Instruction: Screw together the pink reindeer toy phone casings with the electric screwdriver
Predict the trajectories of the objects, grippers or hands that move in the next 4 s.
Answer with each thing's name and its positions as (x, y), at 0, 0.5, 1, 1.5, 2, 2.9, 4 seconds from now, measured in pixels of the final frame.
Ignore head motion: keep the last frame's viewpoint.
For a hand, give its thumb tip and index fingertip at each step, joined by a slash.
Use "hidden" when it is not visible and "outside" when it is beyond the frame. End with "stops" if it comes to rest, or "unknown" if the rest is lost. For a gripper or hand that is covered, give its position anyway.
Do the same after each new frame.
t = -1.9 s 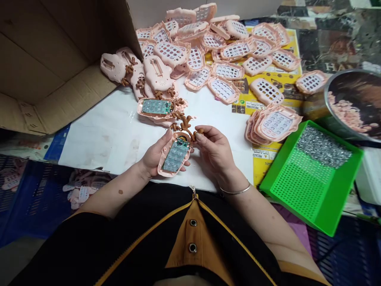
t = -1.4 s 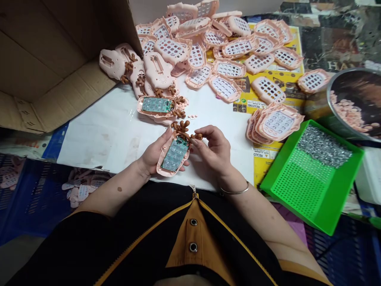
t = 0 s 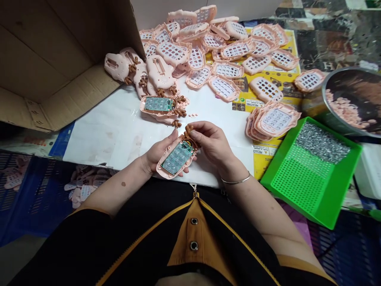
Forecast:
pink reindeer phone back casing with antlers and circuit board: (177, 157) (184, 161) (180, 159) (178, 155) (183, 153) (196, 140) (188, 139)
pink phone front casing with white keypad: (277, 119) (277, 119) (277, 119) (277, 119) (277, 119) (214, 145) (215, 149)
left hand: (178, 128)/(196, 151) (184, 132)/(199, 146) (186, 167)/(195, 152) (179, 158)/(195, 147) (185, 158)/(197, 146) (204, 148)/(210, 131) (197, 147)/(199, 128)
right hand: (190, 132)/(188, 127) (183, 135)/(189, 131) (186, 135)/(192, 132) (195, 136)/(195, 132) (249, 132)/(245, 133) (217, 171)/(220, 162) (224, 155)/(210, 143)

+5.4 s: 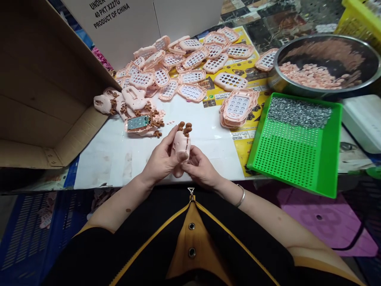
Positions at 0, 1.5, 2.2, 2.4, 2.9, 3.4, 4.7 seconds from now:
pink reindeer phone back casing with antlers and circuit board: (179, 146) (192, 148) (191, 152) (178, 154) (183, 158) (182, 155) (163, 135)
pink phone front casing with white keypad: (187, 148) (193, 153) (193, 157) (181, 157) (184, 161) (183, 159) (159, 138)
left hand: (186, 149)/(180, 126) (194, 155)/(192, 138) (196, 156)/(196, 146) (188, 158)/(190, 149) (189, 161)/(189, 154) (182, 161)/(182, 151) (160, 132)/(173, 133)
right hand: (181, 166)/(180, 151) (192, 158)/(189, 147) (188, 159)/(185, 149) (196, 155)/(197, 141) (193, 156)/(192, 156) (192, 156)/(191, 149) (161, 162)/(173, 155)

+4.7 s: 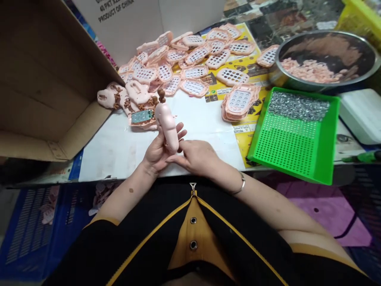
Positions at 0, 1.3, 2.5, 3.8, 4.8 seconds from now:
pink reindeer phone back casing with antlers and circuit board: (167, 127) (229, 145) (237, 139) (235, 143) (233, 145)
pink phone front casing with white keypad: (164, 130) (229, 146) (237, 140) (235, 145) (233, 147)
dark grey electric screwdriver: (370, 157) outside hidden (369, 98) outside
left hand: (164, 124)/(177, 125) (237, 136)/(238, 133) (246, 129)/(244, 127) (246, 132)/(247, 132) (245, 139)/(245, 136)
right hand: (166, 151)/(176, 147) outside unknown

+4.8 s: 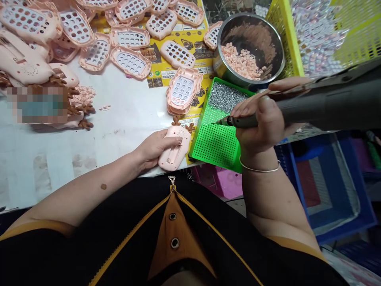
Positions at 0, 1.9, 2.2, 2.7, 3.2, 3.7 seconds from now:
pink reindeer phone back casing with antlers and circuit board: (174, 148) (173, 152) (174, 148) (176, 139) (177, 136) (169, 130)
pink phone front casing with white keypad: (174, 149) (173, 154) (174, 150) (176, 141) (177, 138) (169, 132)
dark grey electric screwdriver: (310, 105) (277, 126) (287, 116) (300, 102) (296, 102) (292, 152)
left hand: (184, 142)/(185, 137) (187, 148)/(182, 145) (185, 143)/(186, 137) (182, 138)/(182, 125) (181, 134)/(184, 128) (174, 127)/(170, 117)
right hand: (263, 96)/(266, 89) (188, 137)/(200, 114) unknown

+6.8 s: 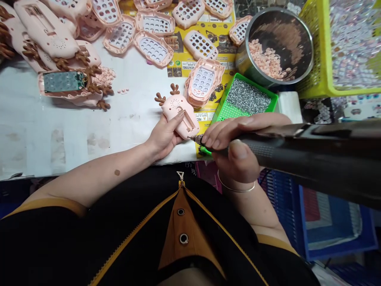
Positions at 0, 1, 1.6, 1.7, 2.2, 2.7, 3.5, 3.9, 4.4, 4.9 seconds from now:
pink reindeer phone back casing with antlers and circuit board: (180, 117) (181, 120) (143, 153) (136, 156) (120, 154) (102, 147) hidden hidden hidden hidden
pink phone front casing with white keypad: (180, 118) (181, 122) (144, 156) (137, 159) (121, 157) (105, 150) hidden hidden hidden hidden
dark grey electric screwdriver: (298, 151) (310, 169) (289, 173) stops
pink reindeer phone back casing with antlers and circuit board: (63, 83) (63, 83) (63, 83) (63, 83) (63, 83) (63, 83) (63, 83) (83, 94) (107, 123) (126, 154)
left hand: (187, 111)/(180, 104) (188, 119)/(182, 109) (135, 163)/(153, 140) (125, 172)/(147, 145) (107, 164)/(125, 147) (88, 155)/(89, 146) (56, 99)/(42, 67) (93, 119)/(79, 79) (116, 141)/(80, 100) (97, 141)/(141, 143)
right hand: (226, 145)/(239, 132) (288, 180)/(279, 157) (184, 188)/(188, 161) (152, 186)/(151, 158) (124, 171)/(132, 157) (125, 167)/(129, 152) (112, 164)/(117, 161) (111, 160)/(116, 158) (119, 130)/(129, 118) (142, 128)/(149, 124)

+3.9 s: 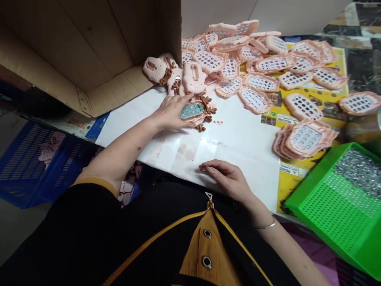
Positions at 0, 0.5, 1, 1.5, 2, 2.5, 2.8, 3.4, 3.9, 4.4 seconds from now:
pink reindeer phone back casing with antlers and circuit board: (192, 110) (207, 138) (221, 170) (214, 155) (198, 152) (188, 158) (195, 161) (207, 150) (208, 149) (212, 153)
pink phone front casing with white keypad: (306, 137) (306, 137) (306, 137) (306, 137) (224, 151) (219, 162) (223, 167) (215, 148) (211, 150) (216, 152)
left hand: (194, 130)/(196, 101) (210, 154)/(205, 116) (226, 153)/(242, 167) (212, 126)/(230, 144) (192, 120)/(214, 131) (181, 125)/(203, 136) (191, 134)/(211, 141) (227, 151)/(217, 139) (222, 147)/(221, 140) (211, 143)/(222, 137)
right hand: (206, 168)/(201, 167) (234, 149)/(226, 140) (257, 156)/(248, 152) (306, 153)/(294, 154) (237, 181)/(228, 180) (244, 164)/(205, 161) (252, 182)/(211, 168) (205, 170)/(210, 145) (198, 168)/(212, 142) (212, 171)/(202, 153)

